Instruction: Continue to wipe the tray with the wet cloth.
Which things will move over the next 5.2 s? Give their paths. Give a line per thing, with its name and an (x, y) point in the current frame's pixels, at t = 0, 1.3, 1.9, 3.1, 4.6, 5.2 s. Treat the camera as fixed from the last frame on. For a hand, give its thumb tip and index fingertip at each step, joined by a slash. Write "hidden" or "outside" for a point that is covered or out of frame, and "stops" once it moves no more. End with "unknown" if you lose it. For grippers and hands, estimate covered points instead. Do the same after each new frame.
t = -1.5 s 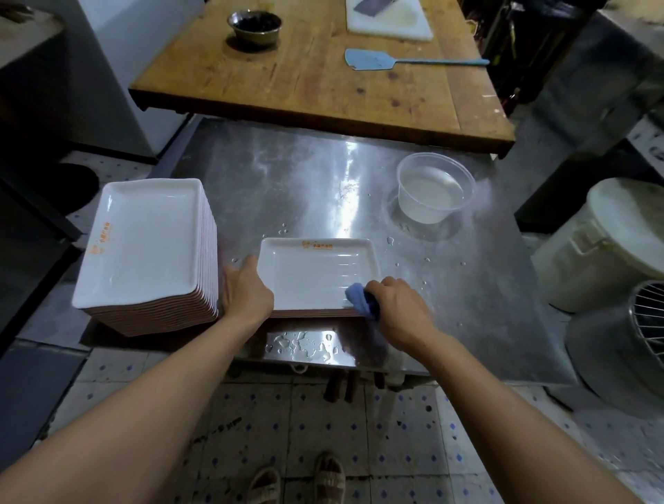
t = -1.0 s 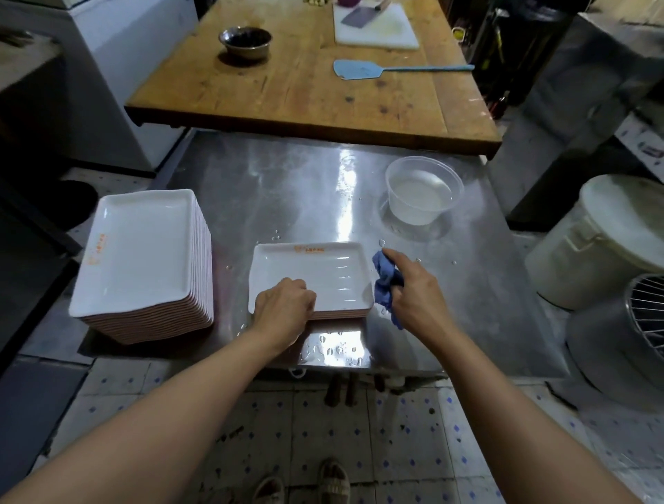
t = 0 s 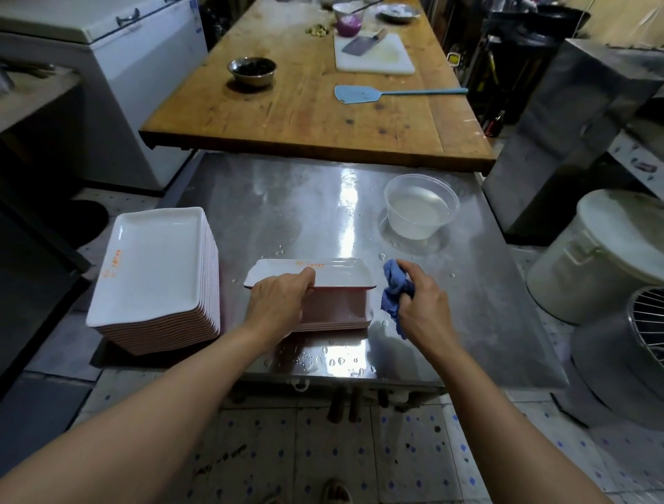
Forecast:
blue cloth: (394, 291) (324, 56) (376, 115) (411, 141) (374, 136) (223, 129)
red and white rectangular tray: (311, 273) (302, 205) (324, 152) (319, 147) (289, 140) (262, 167)
left hand: (300, 288)/(301, 286) (245, 165)/(255, 164) (258, 135)/(265, 132) (292, 67)/(290, 52) (251, 109)/(244, 136) (200, 132)/(214, 154)
right hand: (406, 296)/(385, 274) (304, 88)/(309, 39) (363, 122)/(406, 53) (380, 169)/(368, 91) (345, 174)/(362, 115) (201, 178)/(194, 112)

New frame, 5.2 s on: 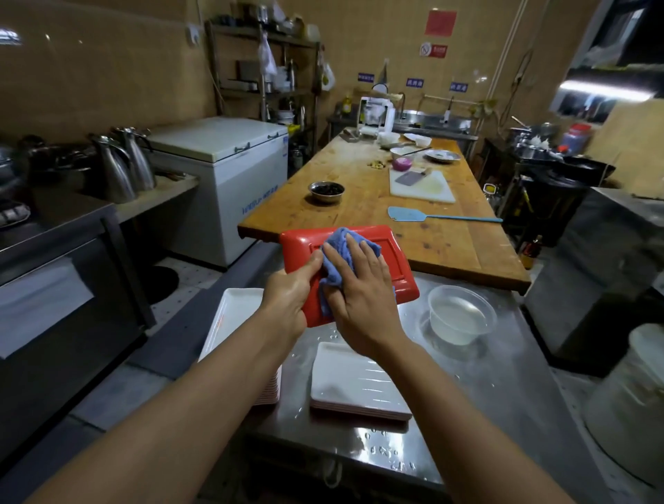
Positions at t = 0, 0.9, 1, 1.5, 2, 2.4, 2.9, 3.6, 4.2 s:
blue cloth: (341, 253) (345, 290) (341, 296) (330, 309) (335, 315) (346, 316) (377, 346) (385, 380) (351, 384)
red and white rectangular tray: (349, 272) (265, 289) (252, 283) (245, 320) (245, 333) (247, 328) stops
left hand: (325, 251)/(324, 262) (233, 269)/(228, 269) (234, 273)/(227, 272) (232, 356)/(233, 355) (236, 403)/(232, 379) (259, 378)/(240, 356) (315, 353)/(307, 336) (308, 385)/(310, 369) (308, 388)/(312, 373)
right hand: (325, 280)/(324, 241) (348, 286)/(341, 289) (344, 286)/(337, 292) (332, 291)/(327, 297) (337, 295)/(333, 302) (350, 297)/(347, 306) (384, 331)/(374, 325) (396, 390)/(394, 367) (357, 396)/(352, 394)

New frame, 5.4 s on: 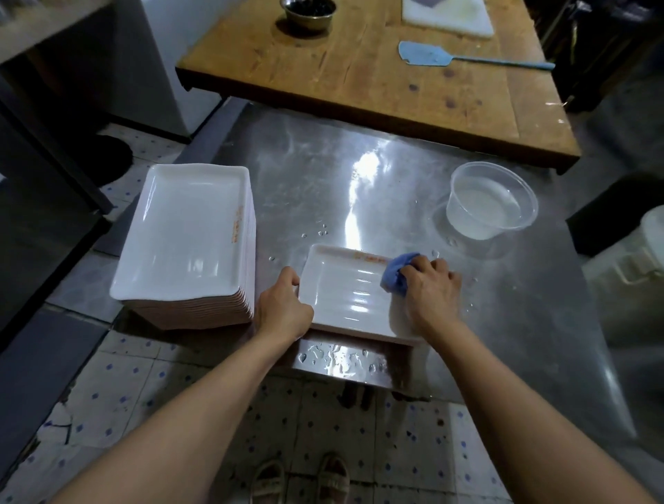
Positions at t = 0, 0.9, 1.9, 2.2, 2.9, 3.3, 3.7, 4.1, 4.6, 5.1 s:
blue cloth: (397, 271) (334, 272) (400, 329) (409, 327) (447, 313) (463, 303) (471, 265) (422, 158) (379, 86) (451, 136)
red and white rectangular tray: (362, 294) (362, 294) (362, 294) (362, 294) (364, 294) (381, 281) (382, 255) (348, 222) (344, 229) (356, 220)
left hand: (294, 306)/(297, 288) (294, 308)/(298, 286) (295, 310)/(299, 290) (297, 311)/(297, 291) (359, 320)/(363, 321) (383, 302)/(381, 300) (364, 237)/(361, 241) (318, 187)/(325, 199) (302, 163)/(319, 173) (299, 167)/(322, 175)
right hand: (407, 280)/(403, 266) (341, 290)/(336, 266) (413, 347)/(405, 327) (436, 341)/(423, 317) (462, 329)/(452, 311) (472, 314)/(472, 295) (475, 272)/(479, 237) (418, 172)/(441, 107) (378, 111)/(389, 36) (453, 131)/(449, 119)

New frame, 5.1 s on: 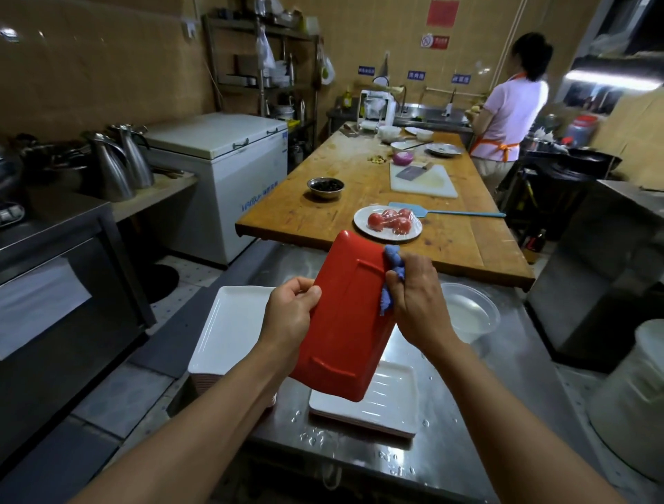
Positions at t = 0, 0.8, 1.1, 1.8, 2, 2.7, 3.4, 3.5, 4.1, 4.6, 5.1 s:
blue cloth: (391, 271) (435, 280) (423, 305) (426, 310) (435, 304) (398, 258) (433, 291) (433, 291) (326, 287) (347, 266) (344, 291)
red and white rectangular tray: (345, 315) (393, 303) (383, 285) (369, 297) (367, 294) (363, 285) (364, 280) (364, 281) (349, 281) (298, 289) (271, 294)
left hand: (315, 286)/(326, 290) (356, 284)/(366, 285) (342, 269)/(352, 269) (370, 253)/(337, 193) (378, 258)/(371, 236) (356, 252)/(351, 242) (346, 258)/(339, 261) (347, 256)/(341, 262) (323, 256)/(325, 276) (270, 267)/(268, 274) (235, 269)/(227, 268)
right hand: (390, 269)/(391, 263) (421, 279)/(442, 266) (406, 304)/(425, 292) (402, 321)/(419, 290) (410, 317)/(425, 285) (396, 264)/(401, 247) (417, 309)/(431, 276) (416, 309)/(432, 276) (324, 313)/(323, 272) (348, 275)/(348, 256) (347, 284)/(345, 284)

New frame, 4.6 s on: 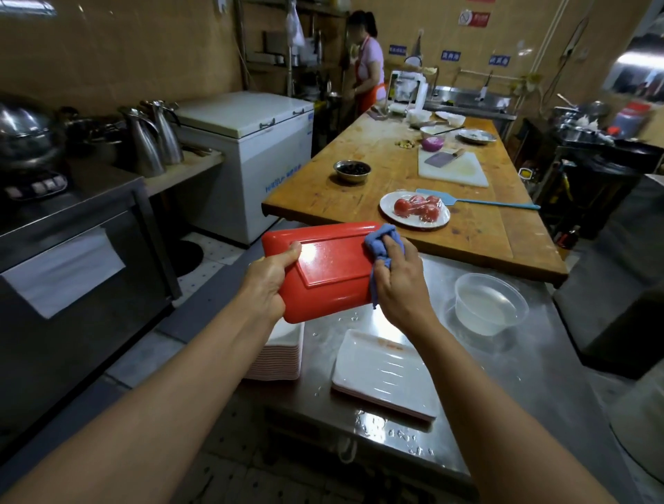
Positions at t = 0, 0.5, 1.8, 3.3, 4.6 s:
blue cloth: (380, 247) (374, 273) (371, 312) (367, 346) (410, 373)
red and white rectangular tray: (328, 269) (300, 272) (268, 301) stops
left hand: (306, 244)/(302, 251) (271, 244)/(263, 243) (278, 365)/(259, 344) (335, 367)/(345, 358) (332, 368)/(346, 349)
right hand: (381, 257)/(381, 238) (378, 266)/(375, 266) (375, 305)/(371, 302) (373, 349)/(368, 346) (417, 375)/(416, 369)

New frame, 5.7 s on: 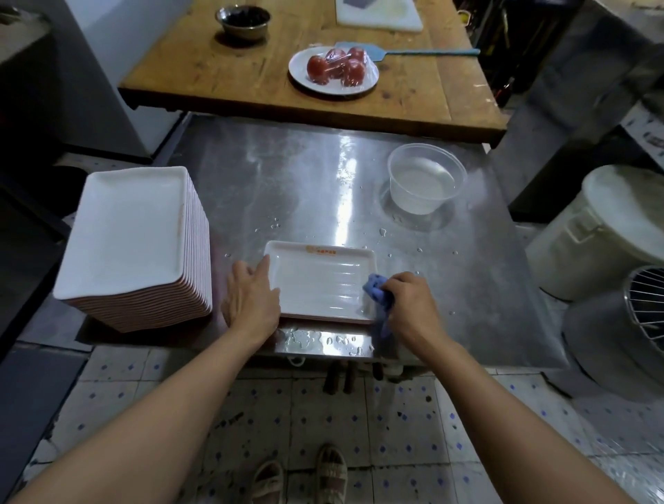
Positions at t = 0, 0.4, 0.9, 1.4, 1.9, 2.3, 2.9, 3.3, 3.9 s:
blue cloth: (378, 294) (389, 283) (405, 257) (344, 143) (289, 95) (361, 80) (378, 139) (392, 145) (367, 134)
red and white rectangular tray: (319, 282) (317, 280) (315, 252) (294, 216) (278, 204) (313, 171) (320, 135) (309, 165) (292, 171)
left hand: (279, 288)/(274, 260) (317, 306)/(317, 309) (319, 248)/(314, 246) (254, 180)/(262, 189) (218, 154)/(231, 161) (239, 136)/(251, 137) (262, 113)/(274, 119) (299, 61)/(283, 27) (246, 107)/(245, 84)
right hand: (389, 298)/(381, 293) (400, 286)/(392, 286) (419, 267)/(404, 269) (353, 145)/(347, 125) (302, 99)/(297, 89) (351, 87)/(367, 76) (366, 147)/(403, 109) (383, 170)/(390, 101) (362, 136)/(366, 102)

